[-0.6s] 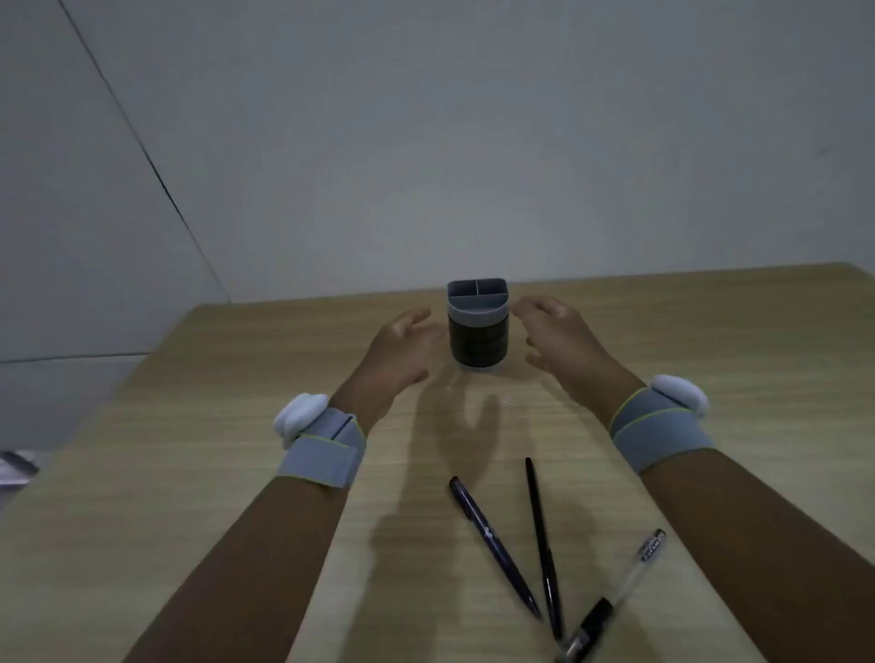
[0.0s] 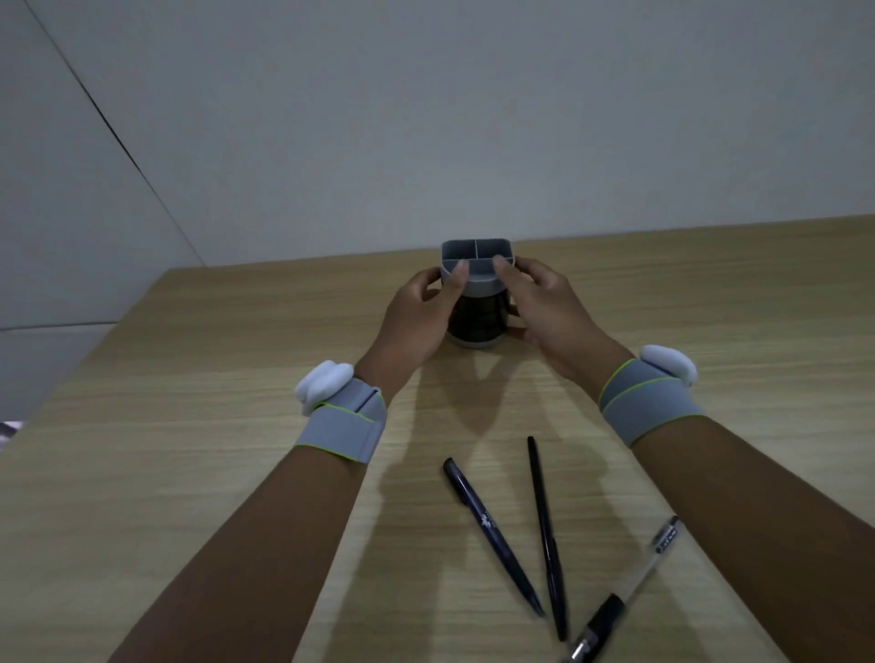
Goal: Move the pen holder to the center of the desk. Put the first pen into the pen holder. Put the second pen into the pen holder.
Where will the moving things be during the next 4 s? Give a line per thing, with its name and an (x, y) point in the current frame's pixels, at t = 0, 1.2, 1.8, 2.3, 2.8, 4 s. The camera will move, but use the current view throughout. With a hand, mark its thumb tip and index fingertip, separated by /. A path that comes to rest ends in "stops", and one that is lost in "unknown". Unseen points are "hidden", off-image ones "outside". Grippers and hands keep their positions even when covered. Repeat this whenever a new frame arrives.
gray and black pen holder: (477, 294) (487, 401) stops
dark blue pen: (492, 536) (492, 536) (516, 567) (465, 454) (388, 281) (439, 355)
left hand: (466, 261)/(462, 270) (471, 379)/(448, 361) (525, 587)/(557, 566) (514, 566)/(541, 555) (329, 240)/(335, 218) (568, 565)/(507, 535)
right hand: (495, 256)/(495, 259) (515, 366)/(518, 348) (549, 365)/(545, 346) (572, 370)/(555, 342) (576, 380)/(553, 358) (586, 410)/(556, 387)

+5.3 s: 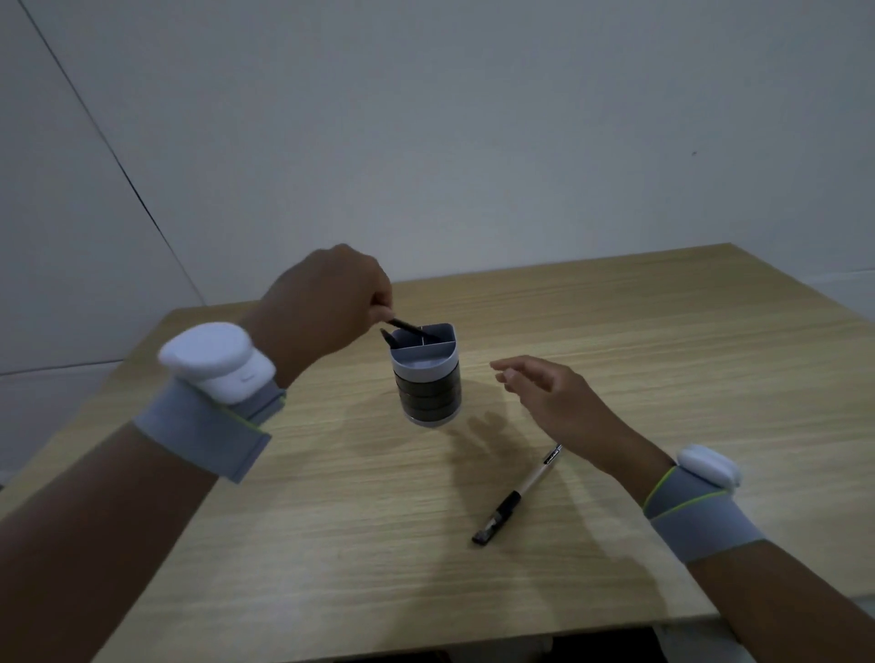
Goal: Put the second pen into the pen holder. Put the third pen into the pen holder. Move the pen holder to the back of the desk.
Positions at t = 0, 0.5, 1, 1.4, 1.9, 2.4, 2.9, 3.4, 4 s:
gray and black pen holder: (427, 376) (427, 376) (427, 376) (427, 376) (427, 376) (427, 376) (427, 376) (427, 372) (428, 316)
dark blue pen: (390, 340) (390, 340) (390, 340) (390, 340) (390, 340) (390, 340) (390, 340) (391, 339) (395, 283)
slim black pen: (410, 329) (415, 330) (418, 330) (418, 330) (418, 330) (418, 330) (418, 330) (418, 329) (421, 274)
clear pen with black cap: (518, 495) (518, 495) (495, 500) (480, 394) (459, 274) (449, 318) (450, 311) (449, 317) (450, 269)
left hand: (391, 308)/(384, 312) (444, 328)/(423, 335) (400, 300)/(398, 282) (353, 322)/(352, 303) (354, 345)/(353, 324) (367, 355)/(368, 336) (385, 356)/(377, 335) (421, 363)/(401, 349) (420, 298)/(413, 295)
right hand: (505, 375)/(488, 368) (469, 516)/(459, 489) (494, 530)/(477, 518) (469, 392)/(459, 374) (476, 255)/(487, 239) (448, 311)/(454, 297) (446, 326)/(459, 299) (443, 357)/(445, 345) (441, 293)/(437, 288)

